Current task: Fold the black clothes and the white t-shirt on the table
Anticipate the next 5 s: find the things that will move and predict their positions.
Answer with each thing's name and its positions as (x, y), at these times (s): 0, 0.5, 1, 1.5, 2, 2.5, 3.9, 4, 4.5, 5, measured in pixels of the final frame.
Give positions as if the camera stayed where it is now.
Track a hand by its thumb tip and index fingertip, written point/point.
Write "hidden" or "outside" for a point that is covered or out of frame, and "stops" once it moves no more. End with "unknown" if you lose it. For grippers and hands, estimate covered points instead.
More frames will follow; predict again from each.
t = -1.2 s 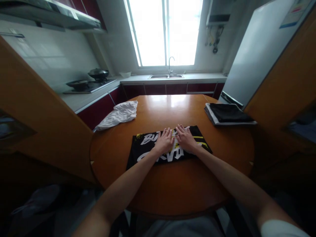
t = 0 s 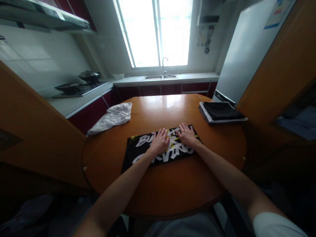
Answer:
black printed t-shirt: (164, 146) (164, 146) (164, 146) (164, 146) (165, 147) (165, 146) (183, 139) stops
left hand: (169, 138)/(168, 131) (169, 138)/(168, 131) (165, 139)/(163, 131) (131, 139)/(127, 136) (135, 142)/(130, 141) (141, 134)/(139, 128) (177, 144)/(179, 136) (178, 145)/(179, 136) (184, 153)/(187, 142) (188, 164)/(195, 152)
right hand: (177, 131)/(180, 125) (172, 135)/(173, 128) (176, 132)/(179, 126) (177, 132)/(179, 126) (177, 133)/(179, 127) (165, 136)/(162, 137) (191, 133)/(186, 126) (192, 134)/(187, 127) (190, 131)/(191, 130) (192, 128)/(191, 126)

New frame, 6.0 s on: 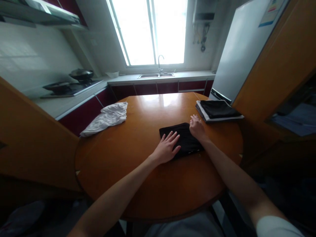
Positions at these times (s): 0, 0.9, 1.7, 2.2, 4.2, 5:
black printed t-shirt: (181, 140) (180, 141) (180, 141) (180, 142) (235, 102) (221, 104)
left hand: (179, 147)/(180, 136) (172, 139)/(172, 132) (175, 143)/(172, 133) (174, 140)/(174, 131) (217, 117)/(210, 110) (211, 105)/(208, 99)
right hand: (191, 121)/(190, 117) (183, 126)/(183, 121) (176, 134)/(178, 126) (189, 127)/(192, 127) (242, 83)/(241, 87) (227, 95)/(224, 95)

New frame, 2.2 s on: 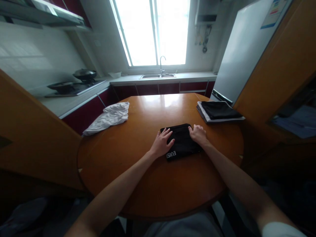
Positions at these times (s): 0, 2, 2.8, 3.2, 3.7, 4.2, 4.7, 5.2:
black printed t-shirt: (181, 142) (236, 103) (223, 106) (221, 109) stops
left hand: (175, 140)/(175, 131) (218, 117)/(211, 111) (212, 106)/(210, 100) (211, 103)/(210, 97) (216, 109)/(213, 102) (221, 117)/(222, 112) (173, 123)/(173, 119) (165, 128)/(165, 124)
right hand: (190, 127)/(193, 127) (243, 84)/(243, 88) (228, 96)/(225, 96) (228, 103)/(228, 103) (213, 100)/(214, 100) (230, 108)/(232, 106) (180, 120)/(180, 116) (172, 128)/(174, 123)

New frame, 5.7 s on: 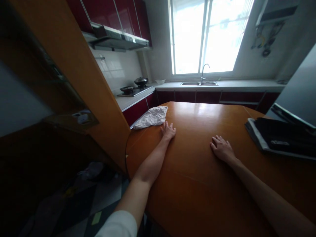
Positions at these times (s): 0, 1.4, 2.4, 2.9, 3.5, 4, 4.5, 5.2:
white t-shirt: (152, 118) (170, 124) (190, 130) (193, 129) stops
left hand: (175, 129)/(172, 124) (184, 132)/(181, 128) (186, 131)/(187, 127) (187, 131)/(189, 128) (181, 127)/(183, 124) (173, 125)/(174, 120) (169, 126)/(172, 126) (171, 125)/(173, 124)
right hand: (211, 143)/(213, 138) (211, 142)/(212, 138) (205, 141)/(203, 140) (216, 142)/(212, 142) (206, 143)/(205, 139) stops

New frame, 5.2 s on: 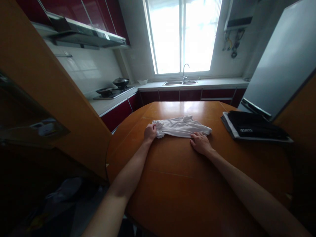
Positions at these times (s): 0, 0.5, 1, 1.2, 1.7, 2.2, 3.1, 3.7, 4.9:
white t-shirt: (181, 128) (184, 130) (180, 129) (180, 129) (177, 130) (176, 130) (178, 137) (173, 133) (170, 136)
left hand: (155, 126)/(157, 124) (167, 131)/(167, 130) (152, 127)/(153, 124) (150, 128)/(149, 123) (144, 128)/(146, 124) (159, 138)/(163, 139) (161, 138)/(163, 139) (156, 134)/(156, 131) (148, 130)/(148, 129)
right hand: (191, 140)/(190, 136) (201, 135)/(202, 133) (211, 131)/(210, 130) (215, 126)/(213, 125) (213, 129)/(213, 128) (212, 132)/(211, 130) (176, 153)/(172, 149) (179, 150)/(177, 146) (182, 148)/(179, 140)

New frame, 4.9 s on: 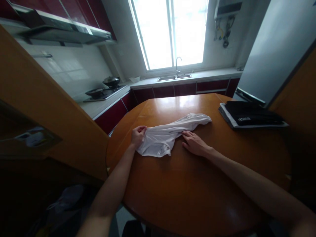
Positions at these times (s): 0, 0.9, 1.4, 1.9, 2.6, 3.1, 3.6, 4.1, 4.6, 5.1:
white t-shirt: (170, 132) (180, 131) (180, 132) (179, 145) (182, 150) (182, 154) (182, 152) (180, 134) (183, 129) (182, 131)
left hand: (147, 128)/(147, 127) (147, 128)/(148, 125) (166, 151)/(166, 152) (167, 148)/(168, 149) (165, 171)/(173, 175) (174, 123)/(173, 124) (184, 117)/(184, 115) (165, 111)/(161, 103) (164, 157)/(169, 152) (148, 152)/(153, 154)
right hand: (183, 143)/(180, 135) (216, 123)/(216, 121) (205, 148)/(202, 150) (200, 155)/(196, 154) (203, 195)/(203, 192) (205, 119)/(205, 120) (199, 112)/(202, 111) (191, 109)/(190, 106) (217, 146)/(213, 144) (227, 145)/(221, 149)

